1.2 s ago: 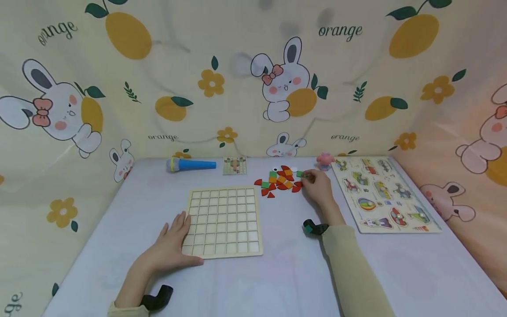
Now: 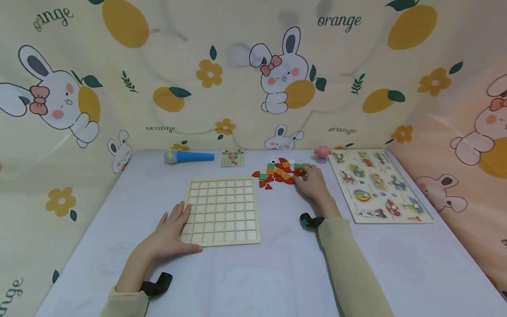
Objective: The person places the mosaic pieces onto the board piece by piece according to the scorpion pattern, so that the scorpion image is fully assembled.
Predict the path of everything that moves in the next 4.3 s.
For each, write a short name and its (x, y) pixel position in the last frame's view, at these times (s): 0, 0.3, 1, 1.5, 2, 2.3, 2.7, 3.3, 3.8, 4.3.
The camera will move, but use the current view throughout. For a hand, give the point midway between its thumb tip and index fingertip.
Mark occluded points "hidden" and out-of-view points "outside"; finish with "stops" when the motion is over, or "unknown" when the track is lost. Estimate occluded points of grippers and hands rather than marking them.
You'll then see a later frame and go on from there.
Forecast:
red quarter-circle mosaic piece: (299, 173) (299, 172) (302, 173) (302, 173) (299, 173) (297, 172) (257, 174) (247, 185) stops
right hand: (299, 173) (301, 173) (303, 174) (301, 171) (297, 174) (296, 173) (265, 173) (248, 187) (250, 188) (250, 190)

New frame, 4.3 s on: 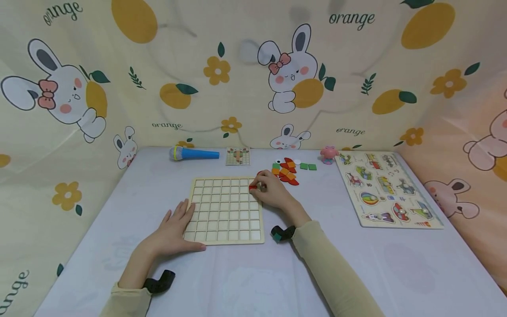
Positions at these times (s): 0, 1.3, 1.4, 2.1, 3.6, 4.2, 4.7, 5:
red quarter-circle mosaic piece: (284, 166) (284, 166) (284, 166) (285, 165) (290, 169) (285, 168) (251, 182) (246, 187)
right hand: (255, 190) (291, 172) (291, 172) (289, 170) (291, 169) (286, 165) (254, 179) (251, 182)

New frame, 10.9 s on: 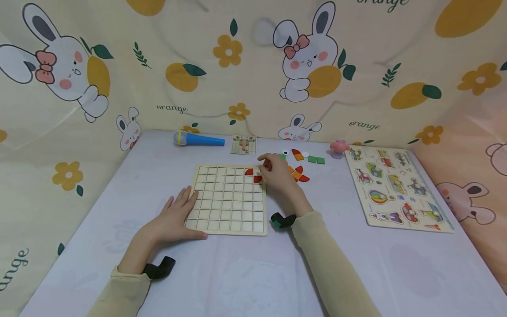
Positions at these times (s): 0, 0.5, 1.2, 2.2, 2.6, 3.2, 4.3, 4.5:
green square mosaic piece: hidden (274, 167) (274, 167) (274, 167) (274, 166) (276, 168) (249, 179) (249, 178)
right hand: (264, 163) (301, 157) (302, 165) (295, 168) (279, 166) (280, 168) (253, 180) (253, 180)

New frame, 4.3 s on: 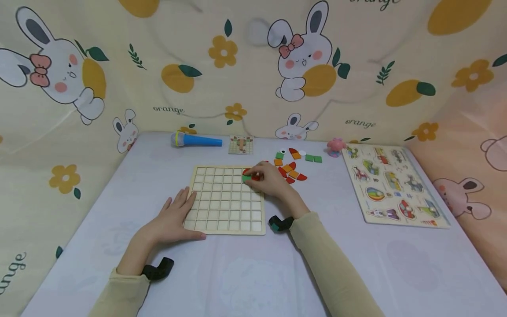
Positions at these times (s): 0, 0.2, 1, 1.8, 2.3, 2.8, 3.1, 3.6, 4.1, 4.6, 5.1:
white mosaic piece with black eye dot: (303, 152) (303, 152) (303, 152) (303, 152) (303, 153) (300, 157) (299, 159) (298, 162) (297, 162) (301, 162) (302, 163)
right hand: (250, 179) (251, 179) (263, 166) (308, 157) (309, 154) (305, 158) (304, 157) (301, 162) (302, 162) (304, 162) (307, 161)

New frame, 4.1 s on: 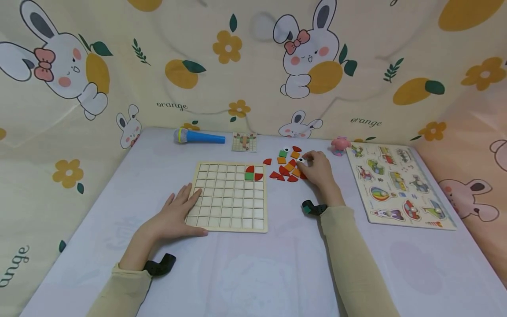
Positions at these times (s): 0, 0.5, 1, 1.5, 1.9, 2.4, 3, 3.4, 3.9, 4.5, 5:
white mosaic piece with black eye dot: (300, 160) (304, 160) (306, 161) (307, 161) (308, 161) (292, 145) (237, 169) (241, 174) (241, 174) (241, 174) (246, 162)
right hand: (306, 161) (307, 160) (311, 160) (310, 161) (312, 162) (295, 147) (241, 170) (244, 176) (243, 175) (245, 172) (250, 160)

